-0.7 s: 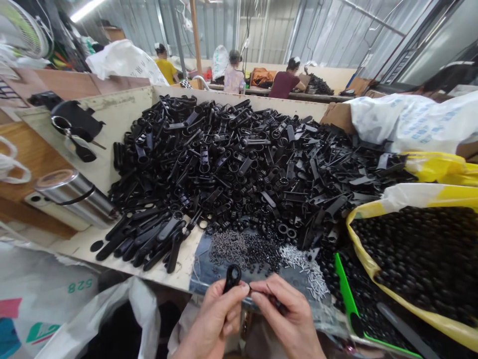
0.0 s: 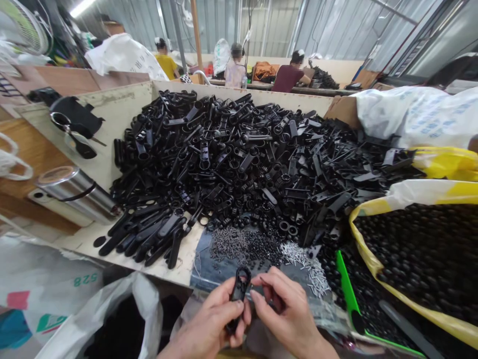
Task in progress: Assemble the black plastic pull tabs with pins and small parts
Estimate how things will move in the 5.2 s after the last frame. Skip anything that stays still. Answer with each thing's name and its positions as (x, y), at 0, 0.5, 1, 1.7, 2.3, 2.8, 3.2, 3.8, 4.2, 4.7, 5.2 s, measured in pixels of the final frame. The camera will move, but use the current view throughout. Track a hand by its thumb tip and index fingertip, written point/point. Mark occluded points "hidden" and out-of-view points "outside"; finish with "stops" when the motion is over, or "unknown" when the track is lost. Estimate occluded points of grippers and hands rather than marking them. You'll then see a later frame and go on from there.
black plastic pull tab: (238, 296) (239, 288) (239, 286) (236, 281) (236, 280) (235, 280) (235, 279) (237, 282) (213, 263) (225, 272) (234, 270)
thin metal pick tool with black handle: (273, 298) (265, 301) (264, 300) (249, 285) (246, 285) hidden hidden hidden (281, 220) (273, 198) (271, 261)
left hand: (247, 303)/(248, 285) (244, 302)/(239, 277) (248, 292)/(248, 284) (244, 281)/(246, 284) (243, 279)/(246, 288) (243, 279)/(244, 278) (240, 279)/(243, 279) (245, 284)/(246, 280) (219, 265)/(219, 261) (236, 261)/(239, 254) (246, 267)/(245, 255)
right hand: (255, 288)/(252, 287) (249, 289)/(245, 287) (252, 288)/(244, 292) (260, 293)/(246, 288) (257, 292)/(241, 285) (264, 305)/(244, 286) (250, 299)/(243, 290) (256, 304)/(247, 299) (277, 228)/(274, 225) (272, 202)/(275, 200) (267, 254)/(262, 258)

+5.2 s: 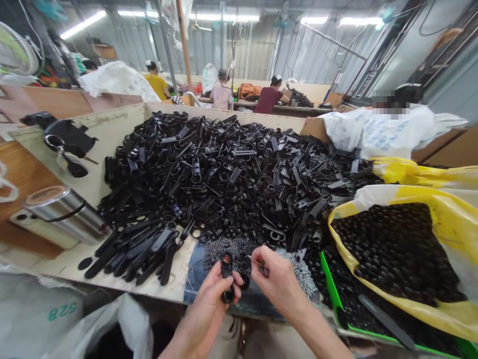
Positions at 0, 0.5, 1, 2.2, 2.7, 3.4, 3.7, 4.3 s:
black plastic pull tab: (227, 278) (239, 270) (228, 278) (228, 276) (229, 272) (243, 300) (242, 296) (129, 245)
thin metal pick tool with black handle: (261, 266) (257, 271) (241, 296) hidden (241, 315) (259, 286) (265, 276) (220, 233)
left hand: (238, 274)/(237, 263) (256, 268)/(242, 252) (237, 270)/(234, 258) (236, 274)/(232, 262) (238, 275)/(231, 264) (248, 308)/(254, 294) (236, 304)/(237, 321) (139, 233)/(142, 233)
right hand: (257, 260)/(253, 265) (265, 274)/(257, 244) (244, 299)/(237, 279) (243, 305)/(233, 288) (244, 304)/(232, 291) (238, 300)/(237, 299) (241, 288)/(243, 290) (213, 238)/(211, 243)

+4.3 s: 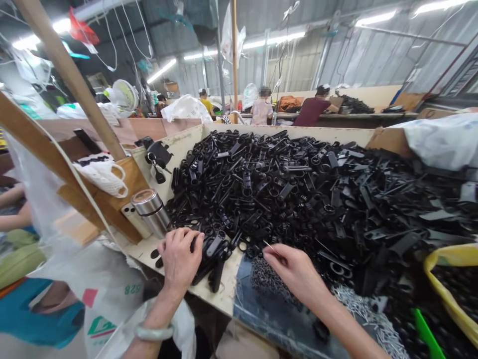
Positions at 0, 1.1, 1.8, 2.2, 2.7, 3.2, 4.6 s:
black plastic pull tab: (191, 244) (200, 237) stops
black plastic pull tab: hidden (291, 315) (288, 344) (296, 349) (299, 355) (301, 355) (280, 345)
thin metal pick tool with black handle: (273, 250) hidden hidden hidden (337, 356) outside (322, 351)
black plastic ring insert: (321, 329) (321, 329) (326, 326) (304, 334) (307, 353) (304, 344) (289, 330)
left hand: (199, 235)/(200, 235) (283, 281)/(290, 281) (294, 320)/(303, 317) outside/(299, 322) outside (315, 358)/(307, 345) outside/(289, 336)
right hand: (265, 254)/(262, 259) (304, 337)/outside (331, 321)/(319, 320) (314, 340)/(296, 316) (315, 345)/(302, 338) (321, 353)/(309, 339) (297, 328)/(286, 316)

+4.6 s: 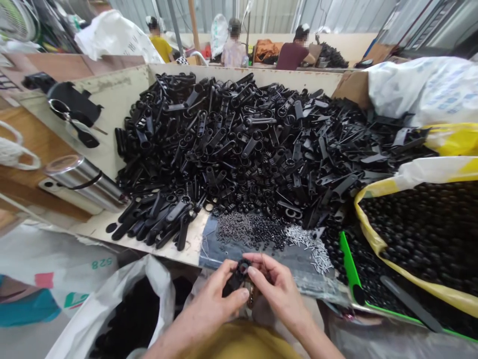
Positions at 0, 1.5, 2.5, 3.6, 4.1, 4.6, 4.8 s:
black plastic pull tab: (235, 279) (215, 245) (228, 253) (229, 254) (233, 258) (242, 272) (242, 270)
thin metal pick tool with black handle: (267, 275) (295, 256) (262, 253) (276, 265) (275, 268) (284, 267) (272, 270)
black plastic ring insert: (243, 267) (221, 240) (232, 242) (232, 245) (235, 248) (245, 251) (246, 251)
left hand: (246, 287)/(244, 271) (214, 246)/(216, 245) (246, 248)/(237, 262) (251, 250)/(243, 265) (255, 254)/(247, 269) (257, 277)/(257, 264) (254, 281)/(246, 258)
right hand: (248, 265)/(242, 257) (283, 248)/(278, 253) (250, 246)/(246, 248) (254, 256)/(251, 259) (254, 262)/(250, 264) (263, 263)/(259, 262) (256, 266)/(250, 263)

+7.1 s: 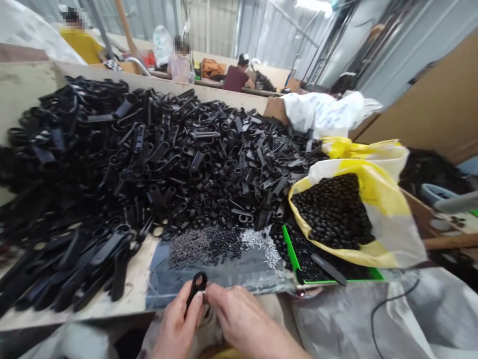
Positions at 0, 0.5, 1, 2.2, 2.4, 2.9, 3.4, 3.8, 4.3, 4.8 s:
black plastic pull tab: (195, 292) hidden hidden (193, 284) (198, 288) (210, 295) (207, 292) (48, 261) (65, 253) (79, 247)
black plastic pull tab: hidden hidden hidden hidden hidden hidden hidden hidden (55, 282) (175, 286)
thin metal pick tool with black handle: hidden (239, 206) hidden hidden hidden (234, 285) (202, 242) (181, 214) (161, 186) (190, 214)
black plastic ring insert: (199, 281) hidden hidden (189, 264) (199, 268) (219, 279) (213, 276) hidden hidden hidden
right hand: (219, 305)/(208, 306) (238, 214)/(240, 212) (249, 209)/(243, 210) (213, 306)/(196, 302) (219, 298)/(209, 285) (213, 292)/(221, 297) (205, 289)/(205, 287) (165, 227)/(165, 229) (154, 196)/(159, 194) (209, 251)/(211, 253)

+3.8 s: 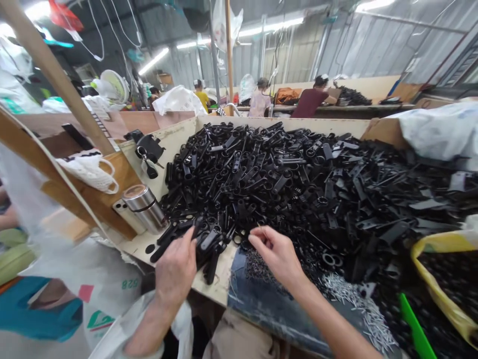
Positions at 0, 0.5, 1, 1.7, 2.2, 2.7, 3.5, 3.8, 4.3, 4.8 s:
black plastic pull tab: (187, 233) (192, 232) (196, 230) stops
black plastic pull tab: hidden (189, 249) (255, 293) (287, 314) (286, 329) (286, 324) (285, 332) (274, 332) (270, 331) (250, 289)
thin metal pick tool with black handle: (265, 228) (248, 199) (272, 230) (327, 301) hidden hidden (314, 336) (306, 323) (308, 342) (339, 317)
black plastic ring insert: hidden hidden hidden (300, 287) (293, 309) (292, 319) (289, 329) (279, 322) (277, 320) (254, 285)
left hand: (195, 242)/(194, 229) (200, 242)/(199, 233) (265, 279)/(262, 273) (303, 305)/(296, 295) (301, 323)/(292, 303) (295, 332)/(295, 322) (288, 341)/(292, 322) (292, 346)/(275, 313) (279, 334)/(268, 311) (247, 289)/(250, 294)
right hand: (252, 235)/(249, 237) (242, 206)/(245, 205) (290, 274)/(290, 277) (311, 293)/(304, 289) (302, 319)/(291, 301) (303, 329)/(288, 310) (295, 325)/(283, 311) (289, 315)/(275, 306) (285, 331)/(274, 305) (323, 302)/(315, 304)

